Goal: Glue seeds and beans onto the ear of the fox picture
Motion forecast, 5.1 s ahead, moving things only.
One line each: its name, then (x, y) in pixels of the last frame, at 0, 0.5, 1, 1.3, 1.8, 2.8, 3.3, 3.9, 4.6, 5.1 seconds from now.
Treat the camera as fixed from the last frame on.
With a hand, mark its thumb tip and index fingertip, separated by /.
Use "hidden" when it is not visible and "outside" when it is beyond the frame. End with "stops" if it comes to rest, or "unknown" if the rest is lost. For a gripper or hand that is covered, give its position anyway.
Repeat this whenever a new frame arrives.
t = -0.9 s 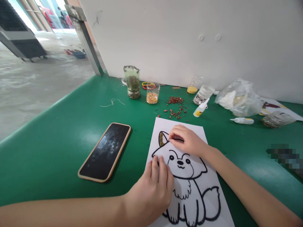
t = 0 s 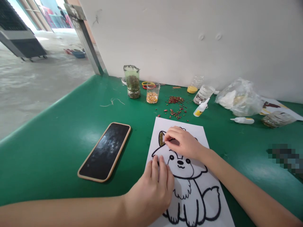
right hand: (168, 141)/(167, 144) (167, 140)/(166, 143) (172, 150)/(161, 145) (171, 149)/(162, 144) (171, 149)/(161, 144) (171, 149)/(163, 143) (171, 149)/(162, 145) (171, 149)/(162, 143) (171, 148)/(162, 142) (187, 115)/(185, 116)

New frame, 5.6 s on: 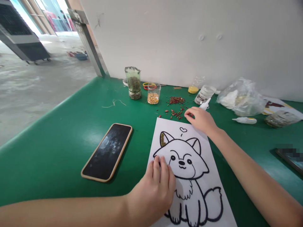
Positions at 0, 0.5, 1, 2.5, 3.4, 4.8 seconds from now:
small seed: (185, 115) (167, 140) (166, 139) (165, 140) stops
right hand: (187, 116)/(186, 118) (169, 139)/(169, 140) (169, 139)/(169, 142) (167, 139)/(168, 143) (167, 140)/(167, 143) (174, 147)/(163, 142)

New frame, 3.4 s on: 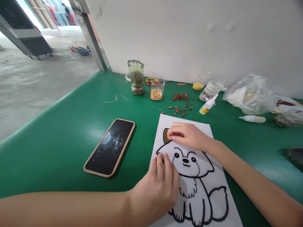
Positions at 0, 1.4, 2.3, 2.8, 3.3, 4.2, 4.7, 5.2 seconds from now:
small seed: hidden hidden hidden hidden hidden (178, 116) (176, 134) (173, 138)
right hand: (170, 136)/(170, 140) (178, 144)/(166, 139) (177, 143)/(165, 138) (177, 143)/(164, 138) (188, 108)/(186, 109) (179, 116)/(179, 118) (178, 133)/(177, 137) (178, 138)/(176, 139)

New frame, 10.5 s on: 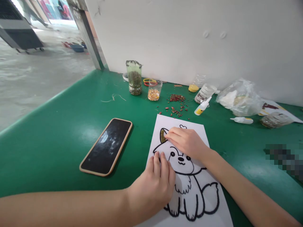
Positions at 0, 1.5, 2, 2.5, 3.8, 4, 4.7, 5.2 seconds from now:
small seed: hidden (178, 113) (177, 114) (169, 130) (166, 132) stops
right hand: (170, 137)/(167, 139) (181, 113)/(182, 114) (179, 114)/(179, 116) (169, 130)/(171, 133) (168, 133)/(168, 135) stops

